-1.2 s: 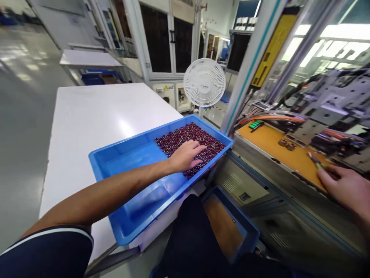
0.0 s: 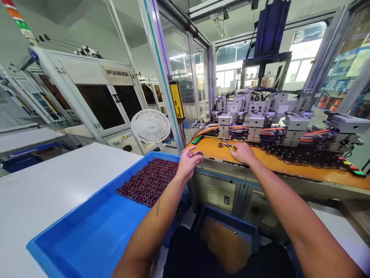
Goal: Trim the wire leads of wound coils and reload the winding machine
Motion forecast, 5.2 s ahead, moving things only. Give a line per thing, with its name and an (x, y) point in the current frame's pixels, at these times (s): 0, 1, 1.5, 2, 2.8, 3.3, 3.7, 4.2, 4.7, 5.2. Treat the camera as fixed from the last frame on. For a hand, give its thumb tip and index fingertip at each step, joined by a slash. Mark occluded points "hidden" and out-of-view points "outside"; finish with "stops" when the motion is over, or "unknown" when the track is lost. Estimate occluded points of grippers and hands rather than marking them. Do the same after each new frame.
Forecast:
green-handled wire cutters: (232, 148) (226, 154) stops
small copper-wound coil: (199, 154) (221, 249) (221, 253) (220, 244) (217, 245) (222, 249) (224, 259) (225, 256) (229, 269) (223, 263)
left hand: (203, 155)/(197, 146) (230, 266)/(221, 223) (228, 271)/(217, 229) (227, 262)/(214, 221) (222, 262)/(209, 222) (220, 265)/(218, 237) outside/(227, 242) (228, 275)/(224, 246) outside/(231, 259) outside/(226, 255)
right hand: (231, 151)/(234, 149) (242, 254)/(231, 247) (240, 270)/(235, 264) (232, 277)/(233, 265) (232, 260)/(235, 274) (235, 265)/outside (226, 249)/(232, 263) (231, 249)/(239, 266) (228, 255)/(230, 254) (233, 251)/(241, 259)

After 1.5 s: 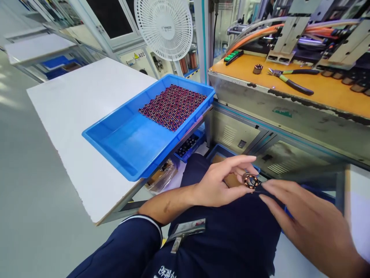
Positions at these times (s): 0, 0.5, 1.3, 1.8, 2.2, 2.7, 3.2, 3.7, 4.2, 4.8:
small copper-wound coil: (251, 181) (250, 173) (247, 173) (248, 177) (250, 185) (251, 183) (254, 194) (249, 188) (250, 191) (251, 192)
left hand: (254, 195)/(258, 159) (254, 188)/(251, 151) (250, 187)/(245, 150) (248, 189)/(251, 167) (255, 202)/(260, 174) (254, 198)/(252, 175) (253, 207)/(258, 187) (250, 204)/(255, 183) (250, 206)/(253, 188) (252, 223)/(259, 189)
right hand: (271, 199)/(264, 192) (259, 201)/(260, 192) (259, 189)/(258, 198) (261, 192)/(258, 202) (256, 178)/(259, 191) (263, 180)/(266, 195) (258, 184)/(260, 184) (263, 182)/(268, 190) (257, 191)/(259, 201) (263, 201)/(263, 208)

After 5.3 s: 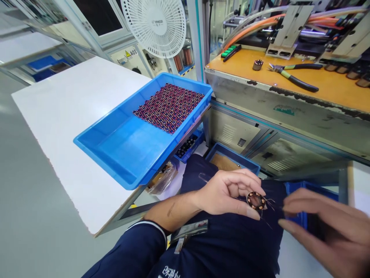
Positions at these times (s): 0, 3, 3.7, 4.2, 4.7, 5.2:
small copper-wound coil: (256, 201) hidden hidden hidden (252, 188) (258, 187)
left hand: (261, 243)/(263, 201) (254, 224)/(264, 201) unknown

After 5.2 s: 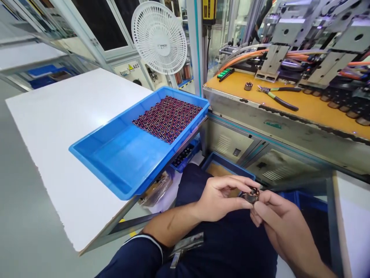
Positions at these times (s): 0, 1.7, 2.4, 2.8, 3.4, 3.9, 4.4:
green-handled wire cutters: (273, 93) (273, 93) (273, 93) (271, 92) (273, 210) (262, 211) (263, 213)
left hand: (254, 212)/(252, 197) (257, 205)/(262, 199) (247, 189)/(250, 186) (238, 181)/(240, 178) (241, 181)/(244, 178) (245, 189)/(248, 186) (246, 189)/(249, 186)

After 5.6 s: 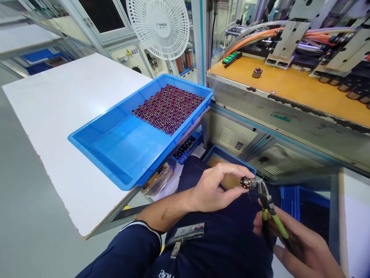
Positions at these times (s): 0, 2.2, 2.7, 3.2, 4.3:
green-handled wire cutters: (271, 212) hidden hidden (287, 76) (301, 82)
small copper-wound coil: (246, 183) hidden (169, 138) hidden hidden
small copper-wound coil: (257, 73) (257, 73) (257, 73) (257, 73) (252, 181)
left hand: (249, 193)/(244, 178) (161, 145)/(163, 144) (167, 140)/(170, 137) (198, 91)/(200, 81) (255, 197)/(261, 162)

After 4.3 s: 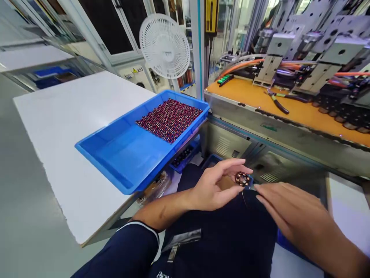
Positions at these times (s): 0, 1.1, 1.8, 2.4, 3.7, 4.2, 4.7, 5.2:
small copper-wound coil: (242, 179) (244, 192) (246, 202) (247, 209) (246, 210) (245, 211) (246, 213) (246, 215)
left hand: (244, 192)/(246, 161) (249, 206)/(241, 172) (250, 220)/(256, 198) (249, 222)/(253, 205) (245, 231)/(254, 199) (246, 243)/(252, 207) (248, 241)/(251, 208) (248, 228)/(254, 211)
right hand: (264, 203)/(251, 191) (259, 200)/(257, 210) (257, 199)/(258, 212) (263, 201)/(268, 208) (254, 212)/(254, 218) (252, 215)/(255, 227) (264, 221)/(257, 213) (264, 221)/(255, 218)

